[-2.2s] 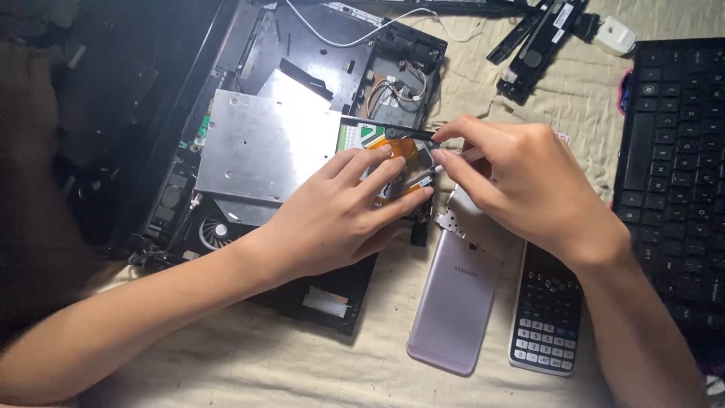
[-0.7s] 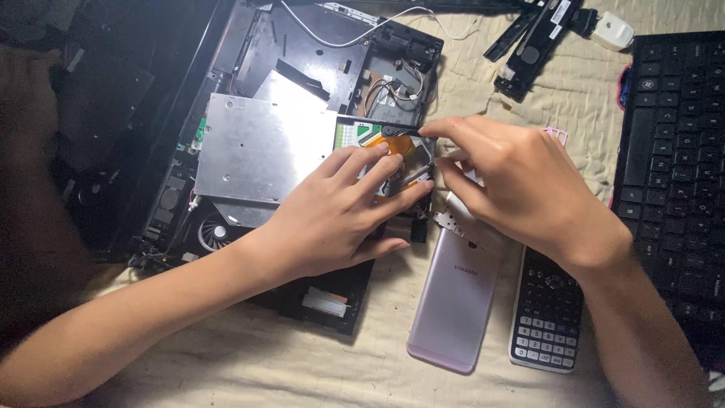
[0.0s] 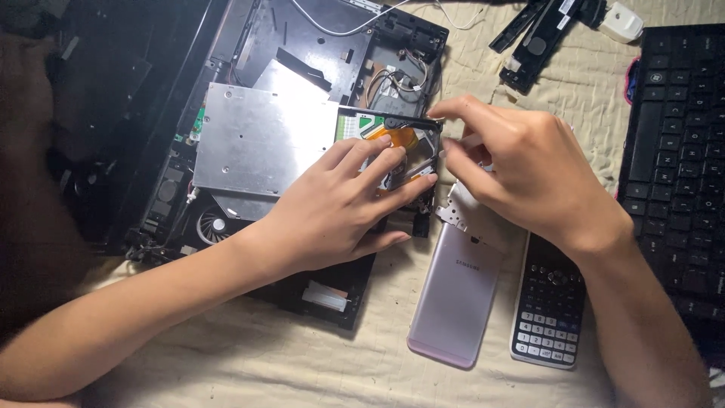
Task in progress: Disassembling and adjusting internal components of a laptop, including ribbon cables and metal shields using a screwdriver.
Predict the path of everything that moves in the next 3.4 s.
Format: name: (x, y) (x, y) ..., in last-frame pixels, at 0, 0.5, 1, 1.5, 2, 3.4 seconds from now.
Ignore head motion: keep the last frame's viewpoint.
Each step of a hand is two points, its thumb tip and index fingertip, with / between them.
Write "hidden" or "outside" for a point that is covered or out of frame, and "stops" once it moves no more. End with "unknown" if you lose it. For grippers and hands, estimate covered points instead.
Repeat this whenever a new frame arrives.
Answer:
right hand: (447, 150)/(432, 115) (447, 138)/(437, 116) (446, 142)/(437, 119) (439, 144)/(438, 133) (436, 142)/(431, 112) (701, 144)/(699, 157)

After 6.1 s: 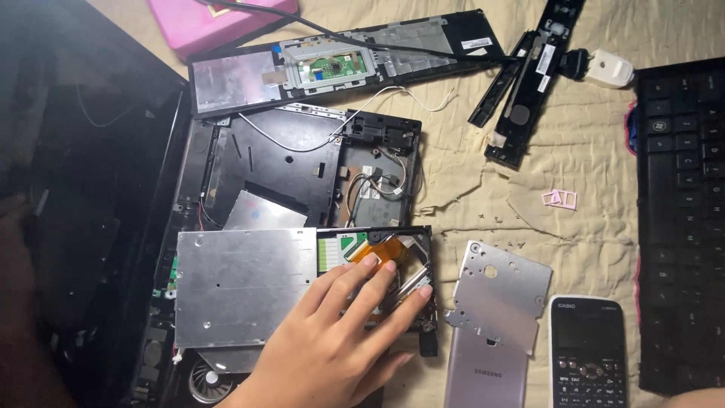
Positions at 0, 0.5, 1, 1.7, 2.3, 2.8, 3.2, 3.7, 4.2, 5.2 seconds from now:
small white-handled screwdriver: hidden hidden (611, 286) (461, 265) (390, 237) (394, 221) (398, 230) (397, 230) (390, 233) (388, 233)
left hand: (411, 351)/(423, 294) (414, 350)/(424, 290) (407, 360)/(420, 299) (394, 349)/(390, 305) (375, 324)/(355, 276) stops

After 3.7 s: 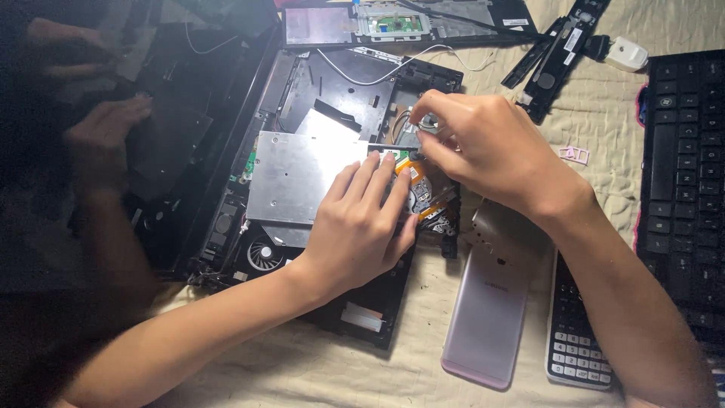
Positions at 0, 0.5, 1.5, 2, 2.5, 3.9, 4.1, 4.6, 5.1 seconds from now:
small white-handled screwdriver: (444, 136) (438, 138) (436, 138) (437, 139) (437, 137) (438, 138) (437, 138) (438, 136) (429, 139)

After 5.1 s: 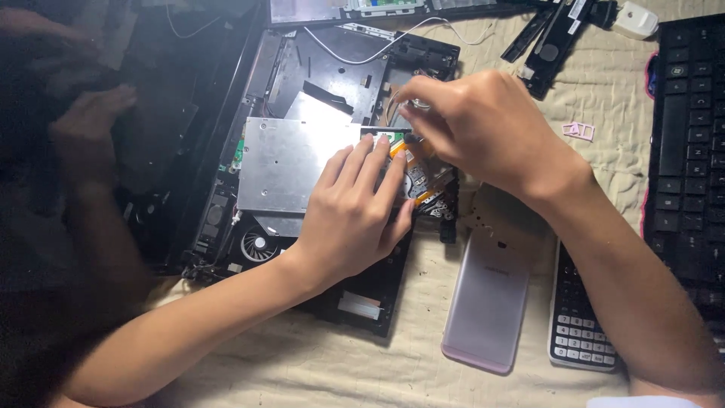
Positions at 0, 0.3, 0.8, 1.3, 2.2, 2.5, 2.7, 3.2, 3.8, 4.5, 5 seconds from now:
right hand: (405, 118)/(403, 96) (418, 122)/(385, 61) (414, 128)/(393, 90) (412, 126)/(394, 91) (411, 119)/(403, 91) (411, 127)/(395, 92) (414, 128)/(393, 100) (414, 129)/(394, 96) (420, 137)/(395, 105) (408, 117)/(411, 99) (410, 127)/(399, 99)

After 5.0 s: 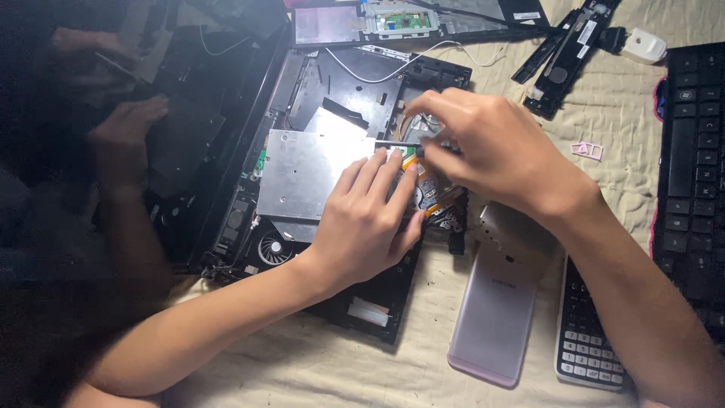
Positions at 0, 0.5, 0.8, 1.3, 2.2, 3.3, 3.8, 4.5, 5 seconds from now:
small white-handled screwdriver: (443, 136) (444, 135) (444, 136) (440, 138) (440, 137) (441, 139) (439, 139) (438, 138) (442, 151)
right hand: (422, 143)/(412, 116) (424, 146)/(411, 116) (427, 147)/(410, 117) (423, 140)/(418, 122) (420, 138)/(420, 121) (414, 135)/(414, 115) (416, 140)/(419, 122) (418, 132)/(428, 129) (421, 149)/(402, 122)

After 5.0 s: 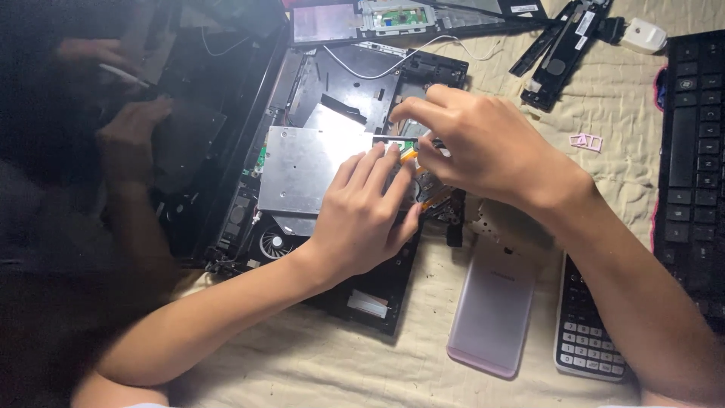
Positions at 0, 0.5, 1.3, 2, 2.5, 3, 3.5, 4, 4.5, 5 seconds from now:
small white-handled screwdriver: (439, 143) (435, 131) (438, 141) (440, 129) (434, 132) (437, 128) stops
right hand: (418, 142)/(399, 115) (419, 137)/(395, 105) (420, 138)/(395, 106) (418, 132)/(422, 106) (423, 137)/(399, 98) (425, 137)/(403, 101) (416, 127)/(407, 98) (414, 126)/(413, 105) (418, 130)/(411, 105) (419, 134)/(407, 110)

